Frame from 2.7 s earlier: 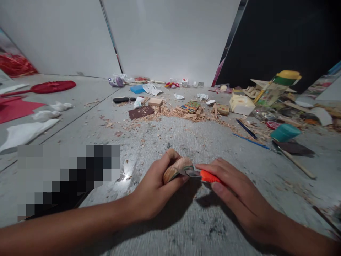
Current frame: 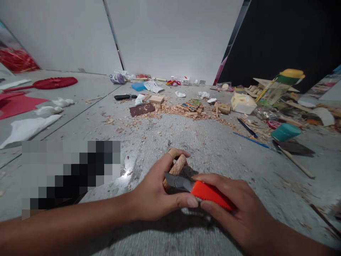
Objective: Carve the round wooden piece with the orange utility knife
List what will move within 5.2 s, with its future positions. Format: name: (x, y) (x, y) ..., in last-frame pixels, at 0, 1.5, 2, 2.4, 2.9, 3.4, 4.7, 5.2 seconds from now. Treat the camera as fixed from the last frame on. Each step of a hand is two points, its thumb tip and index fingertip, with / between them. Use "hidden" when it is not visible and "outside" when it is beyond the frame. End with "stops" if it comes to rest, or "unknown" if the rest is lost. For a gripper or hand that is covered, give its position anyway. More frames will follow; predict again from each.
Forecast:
orange utility knife: (202, 191) (203, 194) (205, 190) (207, 183) (206, 185) (204, 191) stops
left hand: (205, 207)/(190, 163) (206, 210)/(192, 163) (200, 193)/(182, 158) (200, 184)/(181, 158) (197, 182)/(182, 161) (204, 201)/(189, 165) (201, 200)/(189, 163) (198, 194)/(184, 162)
right hand: (202, 198)/(194, 187) (202, 200)/(194, 188) (204, 197)/(194, 179) (207, 193)/(198, 173) (204, 192)/(195, 173) (206, 200)/(195, 178) (209, 198)/(198, 176) (208, 197)/(194, 177)

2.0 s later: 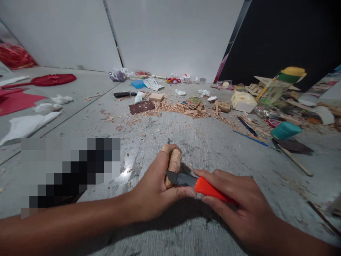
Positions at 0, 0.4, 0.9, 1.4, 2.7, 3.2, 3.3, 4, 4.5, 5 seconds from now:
round wooden disc: (174, 168) (171, 166) (172, 171) (174, 169) (174, 172) (173, 170) (174, 170) (174, 169) (170, 168) (181, 187)
orange utility knife: (204, 187) (206, 180) (205, 181) (203, 188) (206, 187) (205, 188) (206, 187) (205, 187) (208, 177) (218, 203)
left hand: (200, 189)/(182, 156) (199, 181)/(181, 156) (197, 179)/(181, 159) (203, 197)/(188, 162) (200, 196)/(188, 160) (197, 191)/(184, 159) (197, 189)/(182, 159) (201, 191)/(183, 155) (194, 176)/(179, 158) (209, 223)/(194, 170)
right hand: (203, 194)/(193, 176) (207, 189)/(197, 170) (204, 189)/(194, 170) (205, 196)/(194, 175) (208, 195)/(197, 173) (207, 193)/(194, 174) (206, 193)/(195, 173) (205, 192)/(194, 175) (210, 182)/(199, 165) (221, 212)/(206, 190)

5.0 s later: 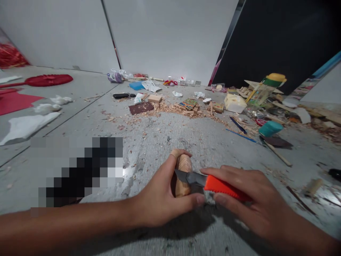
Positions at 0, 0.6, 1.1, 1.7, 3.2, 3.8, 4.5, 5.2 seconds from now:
round wooden disc: (183, 175) (183, 177) (181, 179) (227, 243) (192, 194) (175, 179) (176, 180) (174, 176)
orange utility knife: (213, 184) (212, 198) (218, 192) (213, 114) (238, 153) (207, 199) (203, 203) (203, 201)
left hand: (206, 200)/(193, 161) (208, 213)/(191, 170) (207, 206)/(190, 175) outside/(249, 236) (199, 221)/(206, 179) (206, 222)/(186, 168) (205, 237)/(188, 165) (210, 219)/(179, 167)
right hand: (216, 190)/(203, 175) (215, 204)/(202, 183) (220, 193)/(208, 174) (206, 119)/(201, 111) (235, 159)/(227, 150) (208, 204)/(198, 190) (205, 210)/(193, 191) (207, 206)/(197, 187)

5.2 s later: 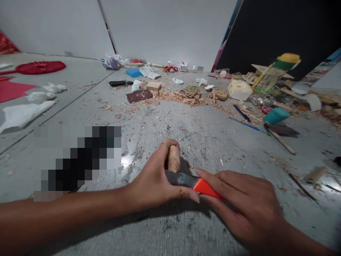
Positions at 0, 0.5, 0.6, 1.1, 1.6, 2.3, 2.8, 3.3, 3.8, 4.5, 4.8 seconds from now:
round wooden disc: (173, 163) (171, 162) (173, 164) (172, 167) (174, 167) (174, 169) (174, 169) (174, 169) (174, 171) (175, 173) (175, 168)
left hand: (209, 204)/(179, 154) (203, 195)/(177, 153) (204, 202)/(179, 154) (206, 194)/(180, 159) (207, 208)/(183, 160) (207, 211)/(183, 161) (208, 217)/(183, 161) (206, 205)/(182, 162) (205, 207)/(183, 162) (202, 209)/(186, 166) (202, 197)/(185, 162)

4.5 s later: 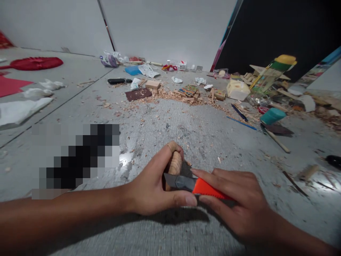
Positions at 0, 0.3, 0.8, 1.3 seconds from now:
orange utility knife: (201, 187) (203, 184) (206, 185) (206, 179)
left hand: (200, 203)/(185, 163) (200, 192)/(184, 159) (190, 193)/(182, 161) (187, 186)/(190, 145)
right hand: (202, 193)/(193, 174) (204, 189)/(195, 172) (206, 190)/(195, 173) (204, 183)/(196, 167)

